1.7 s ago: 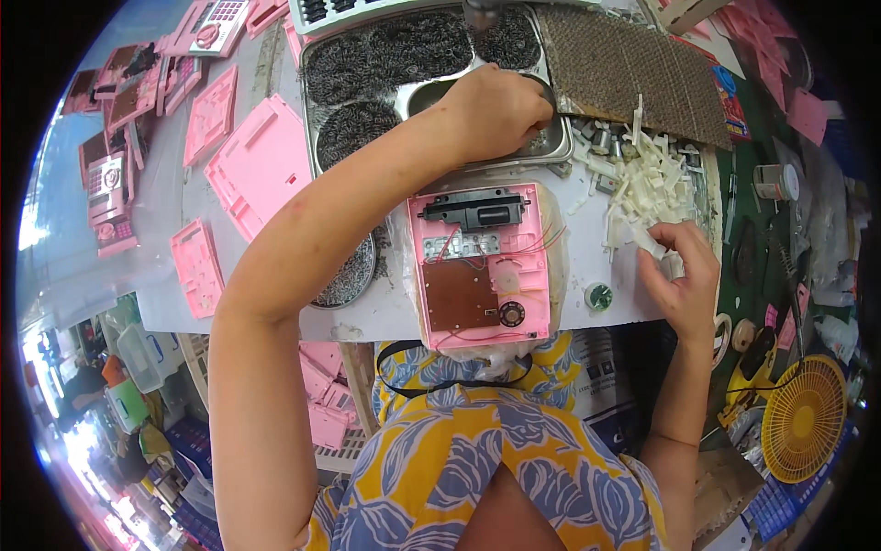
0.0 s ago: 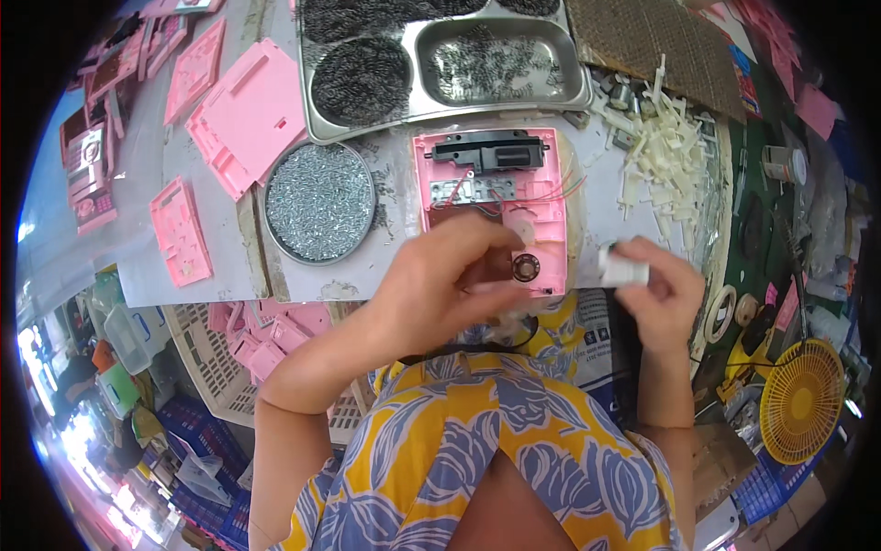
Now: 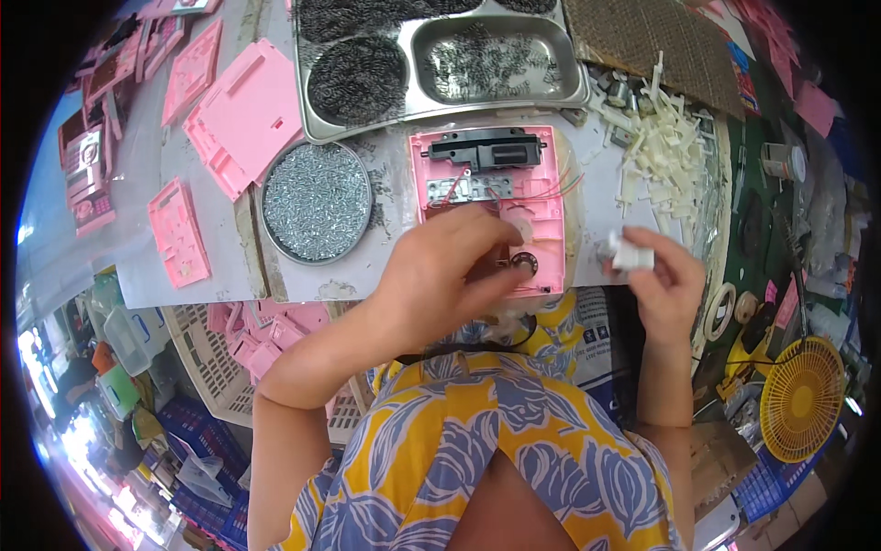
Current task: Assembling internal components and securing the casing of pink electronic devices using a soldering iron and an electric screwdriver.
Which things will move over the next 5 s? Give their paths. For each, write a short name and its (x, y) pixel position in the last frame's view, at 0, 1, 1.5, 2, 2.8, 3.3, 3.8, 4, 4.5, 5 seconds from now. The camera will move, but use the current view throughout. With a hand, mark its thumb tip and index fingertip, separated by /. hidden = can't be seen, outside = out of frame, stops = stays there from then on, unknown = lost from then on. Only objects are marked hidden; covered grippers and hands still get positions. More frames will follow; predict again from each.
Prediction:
white plastic latch piece: (632, 255) (528, 226) (530, 234) stops
small silver motor: hidden hidden hidden (637, 134) (638, 139) (657, 191) (652, 260) (635, 259) (621, 270) (554, 302)
left hand: (513, 278)/(513, 244) (496, 304)/(511, 256) (488, 304)/(518, 249) (541, 136)/(548, 117) (626, 63)/(629, 60) (597, 154)/(600, 147) (509, 269)/(525, 255) (497, 280)/(515, 270) (496, 309)/(511, 293) (525, 315)/(526, 285)
right hand: (623, 275)/(622, 231) (545, 249)/(544, 224) (650, 96)/(667, 101) (626, 209)/(630, 201) (625, 147)/(627, 139) (644, 205)/(643, 170) (633, 269)/(634, 245) (625, 279)/(619, 254) (632, 272)/(624, 245) (560, 328)/(546, 275)

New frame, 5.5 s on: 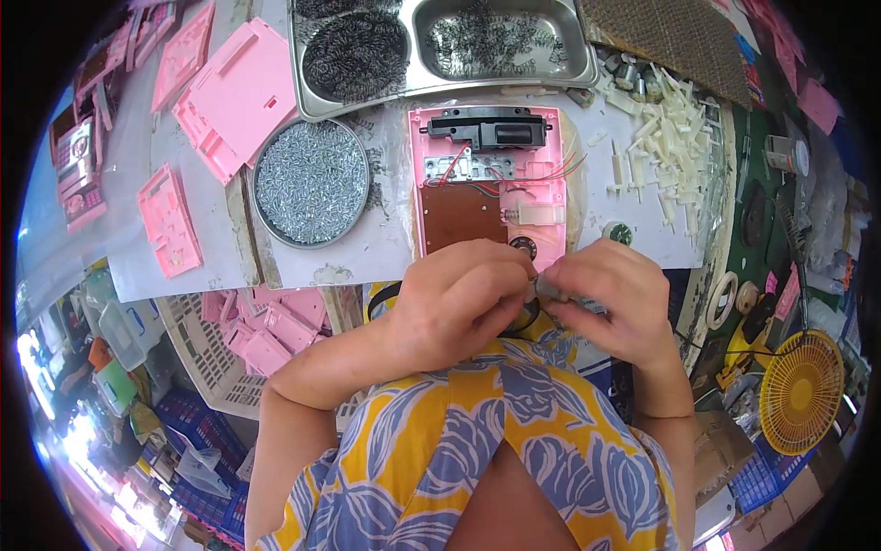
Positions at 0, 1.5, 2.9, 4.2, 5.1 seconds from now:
small silver motor: (548, 287) (611, 231) hidden (549, 170) (549, 170)
black-handled soldering iron: (803, 269) (803, 269) (803, 269) (803, 269) (800, 317)
left hand: (518, 283)/(522, 279) (514, 202)/(514, 188) (484, 181)/(489, 157) (524, 210)/(528, 207) (502, 184)/(499, 171)
right hand: (556, 303)/(553, 275) (598, 243)/(617, 223) (516, 185)/(520, 171) (559, 242)/(561, 230) (802, 345)/(795, 327)

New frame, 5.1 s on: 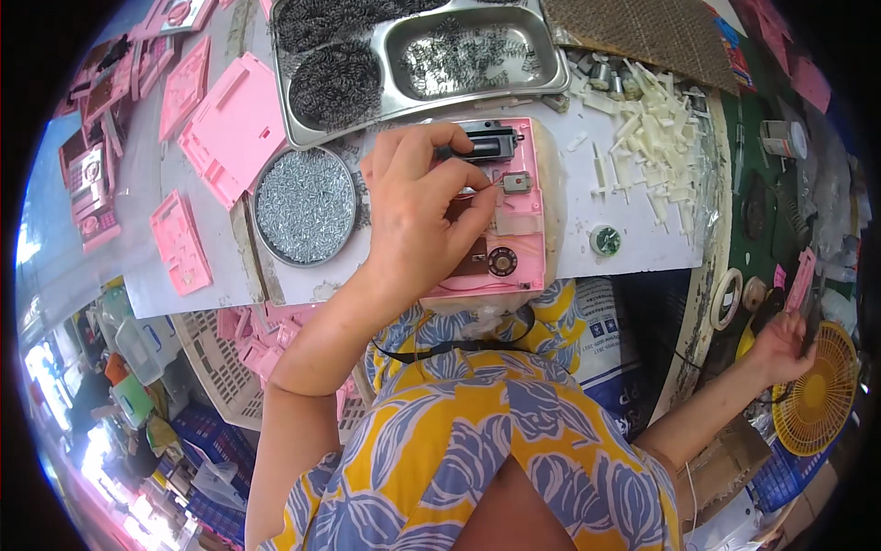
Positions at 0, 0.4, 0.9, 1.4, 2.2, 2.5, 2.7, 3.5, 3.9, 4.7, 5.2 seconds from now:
black-handled soldering iron: (811, 314) (647, 257) (625, 245) (610, 255) (630, 246) (622, 238) (618, 237) (620, 233) (626, 237) (641, 241) (598, 169)
left hand: (483, 197)/(477, 185) (508, 199)/(507, 190) (506, 200)/(504, 191) (505, 201)/(497, 196) (508, 200)/(509, 189) (513, 201)/(511, 189) (515, 199)/(515, 187) (515, 199)/(511, 187) (513, 196)/(508, 186) (446, 210)/(425, 174) (480, 189)/(475, 181)
right hand: (813, 343)/(805, 324) (630, 266)/(656, 247) (605, 259)/(631, 241) (590, 271)/(620, 248) (611, 266)/(642, 241) (604, 261)/(635, 237) (601, 259)/(630, 234) (601, 253)/(629, 229) (608, 255)/(636, 231) (628, 258)/(659, 234) (594, 199)/(623, 156)

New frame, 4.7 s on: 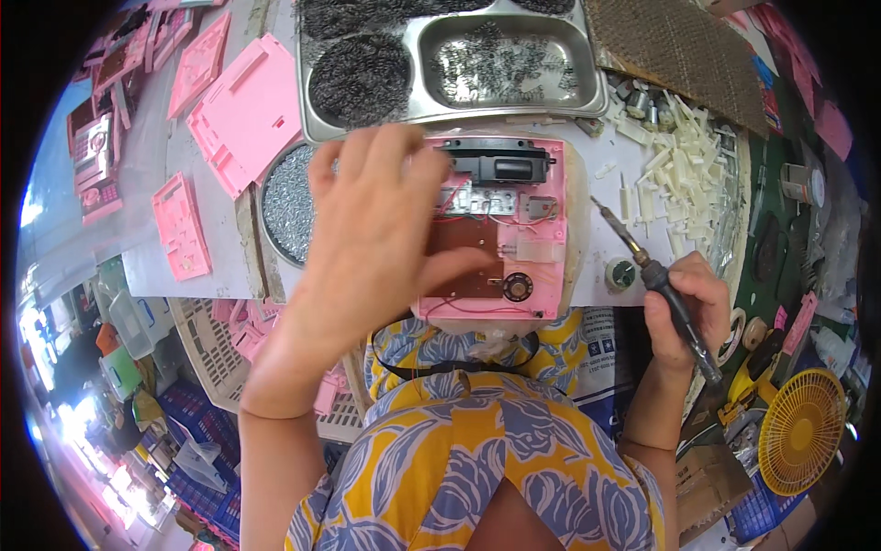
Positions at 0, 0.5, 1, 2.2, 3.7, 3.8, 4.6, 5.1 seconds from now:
black-handled soldering iron: (663, 291) (652, 223) (564, 178) (635, 261) (594, 266) (594, 266) (610, 274) (628, 275)
left hand: (464, 229)/(446, 191) (502, 212)/(498, 202) (499, 220)/(494, 210) (485, 201)/(478, 198) (488, 192)/(475, 192) stops
right hand: (642, 294)/(676, 274) (618, 236)/(653, 195) (517, 208)/(536, 134) (610, 282)/(638, 240) (578, 274)/(581, 247) (577, 274)/(581, 247) (588, 285)/(602, 256) (607, 286)/(625, 257)

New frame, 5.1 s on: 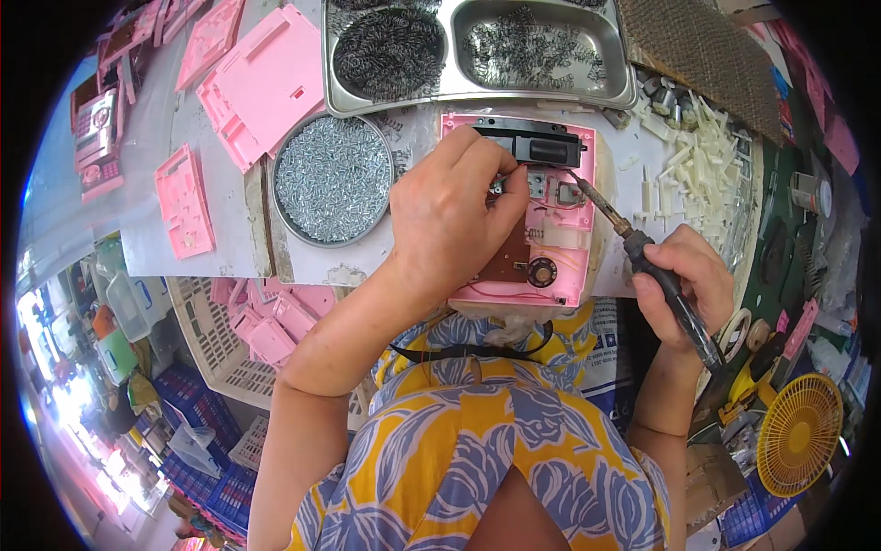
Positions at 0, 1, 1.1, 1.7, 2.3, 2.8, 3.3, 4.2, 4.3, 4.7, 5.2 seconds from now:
black-handled soldering iron: (652, 266) (763, 319) (755, 313) (686, 340) (670, 329) (679, 338) (679, 339) (731, 373) (771, 383) (812, 382) (822, 325)
left hand: (515, 176)/(503, 174) (548, 268)/(553, 260) (544, 259)/(548, 250) (528, 267)/(549, 254) (523, 279)/(550, 258) (522, 279)/(548, 259) (519, 283)/(549, 267) (518, 292)/(534, 278) (509, 292)/(525, 278) (517, 283)/(535, 265) (467, 213)/(495, 172)
right hand: (631, 276)/(651, 248) (757, 341)/(771, 304) (747, 328)/(758, 289) (644, 355)/(656, 326) (623, 343)/(635, 318) (646, 349)/(659, 321) (635, 351)/(647, 323) (710, 388)/(720, 354) (767, 383)/(771, 361) (815, 370)/(816, 365) (648, 340)/(653, 299)

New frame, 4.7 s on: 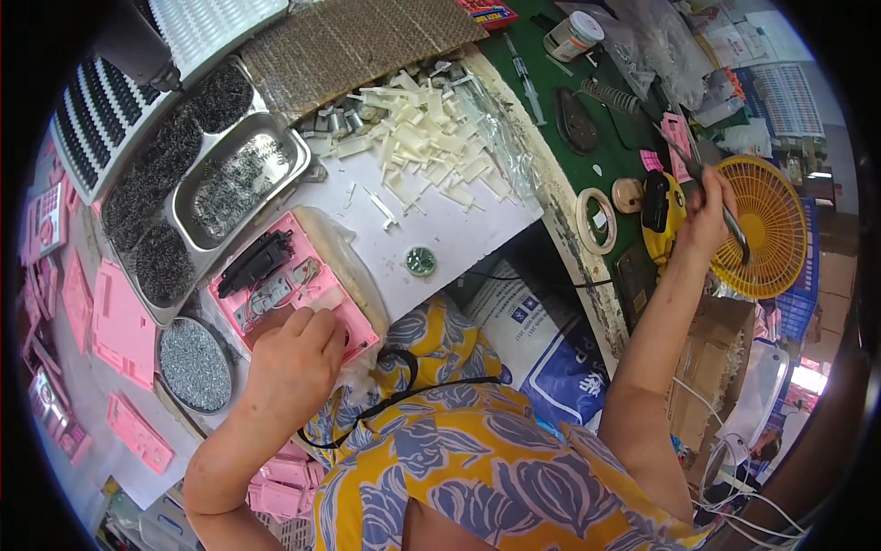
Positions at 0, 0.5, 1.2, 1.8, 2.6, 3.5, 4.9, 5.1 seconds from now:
black-handled soldering iron: (705, 182) (531, 160) (531, 160) (531, 160) hidden hidden hidden hidden
pink back cover with slot: hidden hidden hidden hidden outside hidden (299, 302) (299, 299)
left hand: (332, 356)/(334, 334) (254, 342)/(239, 309) (290, 305)/(284, 284) (290, 305)/(281, 282) (314, 377)/(310, 304) (316, 355)/(311, 293) (313, 378)/(258, 344) (300, 387)/(267, 346)
right hand: (709, 166)/(706, 161) (451, 321)/(438, 283) (339, 273)/(343, 255) (326, 264)/(337, 243) outside unknown

